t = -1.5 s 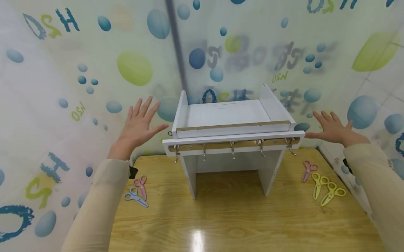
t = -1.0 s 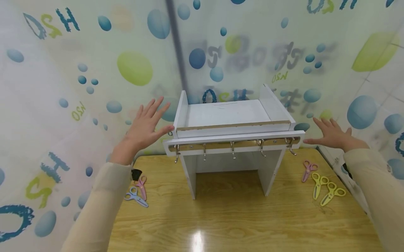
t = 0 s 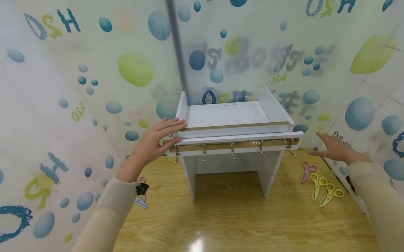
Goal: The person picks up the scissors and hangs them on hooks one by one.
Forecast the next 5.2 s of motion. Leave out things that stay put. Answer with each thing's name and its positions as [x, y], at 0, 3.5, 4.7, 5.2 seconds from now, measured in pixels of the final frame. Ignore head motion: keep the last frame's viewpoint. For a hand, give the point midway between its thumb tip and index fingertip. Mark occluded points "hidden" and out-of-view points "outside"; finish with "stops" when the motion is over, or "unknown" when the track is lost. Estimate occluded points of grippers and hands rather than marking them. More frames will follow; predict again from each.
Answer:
right hand: [310, 142] [329, 198] [332, 203] unknown

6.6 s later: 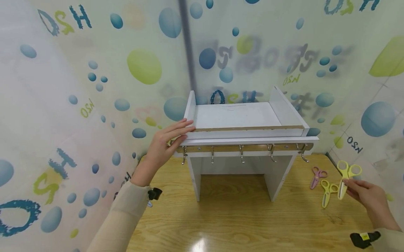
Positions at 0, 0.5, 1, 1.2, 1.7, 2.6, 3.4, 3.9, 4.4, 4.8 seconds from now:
yellow scissors: [346, 177] [345, 172] [343, 166] [342, 163] [342, 160] [317, 172] [299, 174] [297, 169] stops

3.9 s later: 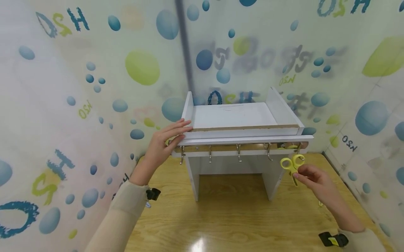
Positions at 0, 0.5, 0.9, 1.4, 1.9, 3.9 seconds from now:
yellow scissors: [321, 202] [321, 202] [321, 202] [321, 202] [321, 202] [323, 187]
right hand: [291, 176] [289, 180] [294, 182] [309, 182] [323, 186] [321, 198]

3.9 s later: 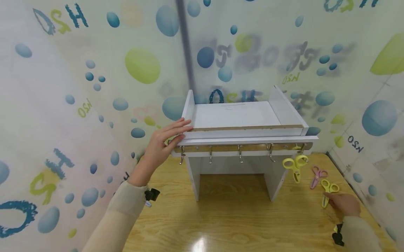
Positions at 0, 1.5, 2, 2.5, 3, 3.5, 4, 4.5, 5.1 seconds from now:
yellow scissors: [328, 192] hidden [332, 170] [340, 156] [345, 150] [327, 155] [296, 163] [277, 169] [271, 172]

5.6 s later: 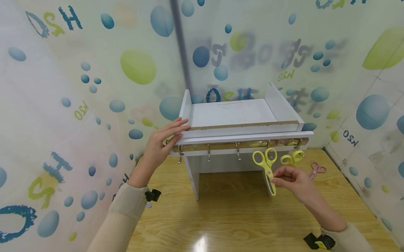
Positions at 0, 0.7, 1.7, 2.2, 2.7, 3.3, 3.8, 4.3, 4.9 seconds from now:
right hand: [268, 179] [267, 181] [279, 195] [296, 193] [308, 190] unknown

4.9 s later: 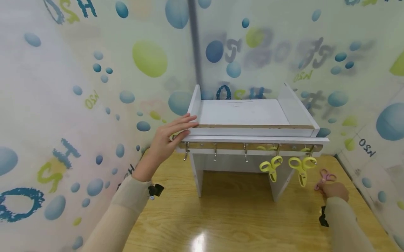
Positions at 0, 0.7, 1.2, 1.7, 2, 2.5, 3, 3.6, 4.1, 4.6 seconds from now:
pink scissors: [325, 178] [324, 180] [331, 167] [349, 158] [365, 150] [346, 148] [304, 156] [260, 167] [242, 172] [242, 174]
right hand: [322, 187] [318, 190] [323, 175] unknown

